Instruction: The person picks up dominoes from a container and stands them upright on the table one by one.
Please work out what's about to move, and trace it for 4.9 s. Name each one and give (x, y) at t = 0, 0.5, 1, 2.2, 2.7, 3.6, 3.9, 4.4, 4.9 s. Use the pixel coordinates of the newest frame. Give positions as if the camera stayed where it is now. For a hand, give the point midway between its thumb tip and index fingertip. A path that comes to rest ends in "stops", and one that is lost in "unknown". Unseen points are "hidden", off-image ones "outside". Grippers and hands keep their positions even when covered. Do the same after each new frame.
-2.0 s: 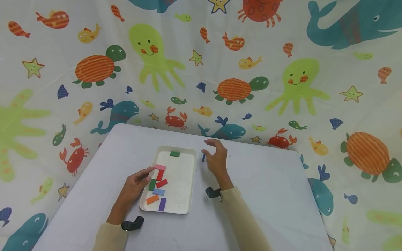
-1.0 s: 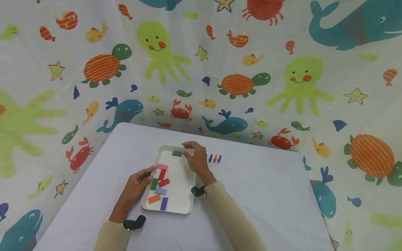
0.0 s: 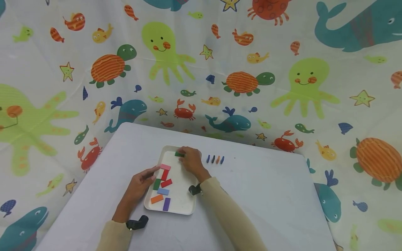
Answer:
green domino: (180, 154) (182, 156) (182, 156) (184, 146) (188, 140) (203, 137) (208, 137) (217, 137) (227, 140)
left hand: (153, 173) (156, 172) (158, 171) (158, 164) (158, 162) unknown
right hand: (174, 155) (175, 154) (175, 155) (177, 147) (183, 141) (198, 139) (203, 138) (213, 138) (224, 140)

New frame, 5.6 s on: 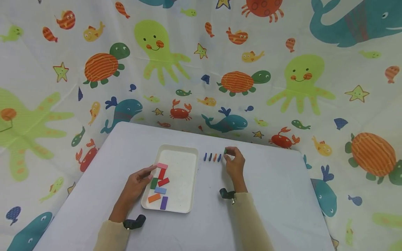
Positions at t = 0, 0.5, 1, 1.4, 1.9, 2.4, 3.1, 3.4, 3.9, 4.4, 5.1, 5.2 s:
right hand: (222, 152) (222, 157) (222, 157) (222, 156) (218, 148) (200, 145) (176, 150) (168, 153) (160, 158) (154, 162) (157, 163) (157, 164)

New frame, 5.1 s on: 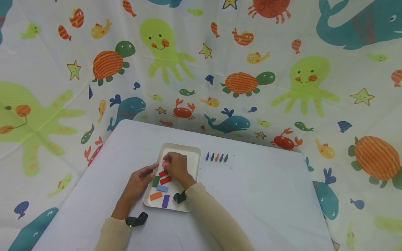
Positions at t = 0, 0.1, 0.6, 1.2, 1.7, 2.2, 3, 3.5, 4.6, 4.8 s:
pink domino: (165, 164) (165, 164) (166, 164) (169, 160) (172, 156) (173, 153) (181, 149) (187, 146) (203, 141) (207, 140)
right hand: (159, 162) (159, 162) (161, 164) (163, 160) (166, 155) (168, 153) (175, 149) (182, 146) (199, 140) (203, 139)

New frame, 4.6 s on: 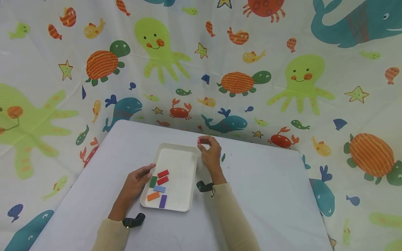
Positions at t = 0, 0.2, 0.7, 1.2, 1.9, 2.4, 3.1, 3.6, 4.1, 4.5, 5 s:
pink domino: (199, 141) (202, 141) (211, 140) (219, 140) (229, 143) (231, 150) (230, 156) stops
right hand: (195, 140) (199, 140) (207, 139) (216, 140) (226, 143) (228, 149) (228, 155) (228, 155) (227, 150) (221, 146) (208, 146)

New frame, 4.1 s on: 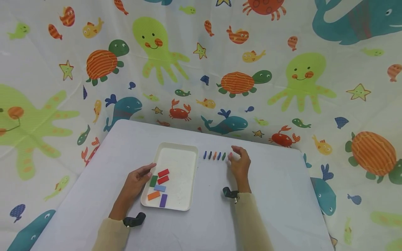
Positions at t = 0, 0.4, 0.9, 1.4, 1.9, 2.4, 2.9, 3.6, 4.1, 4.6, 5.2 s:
right hand: (228, 150) (222, 146) (208, 146) (193, 150) (179, 155) (168, 161) (160, 167) (159, 172) (160, 171) (160, 171) (161, 168)

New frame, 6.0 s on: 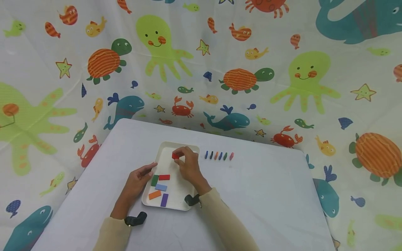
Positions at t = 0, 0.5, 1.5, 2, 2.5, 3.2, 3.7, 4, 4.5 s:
red domino: (175, 155) (184, 151) (203, 152) (206, 157) (206, 160) (205, 160) (205, 159) (205, 159) hidden
right hand: (169, 156) (178, 152) (199, 152) (202, 157) (203, 160) (202, 161) (200, 154) (195, 153) (179, 158)

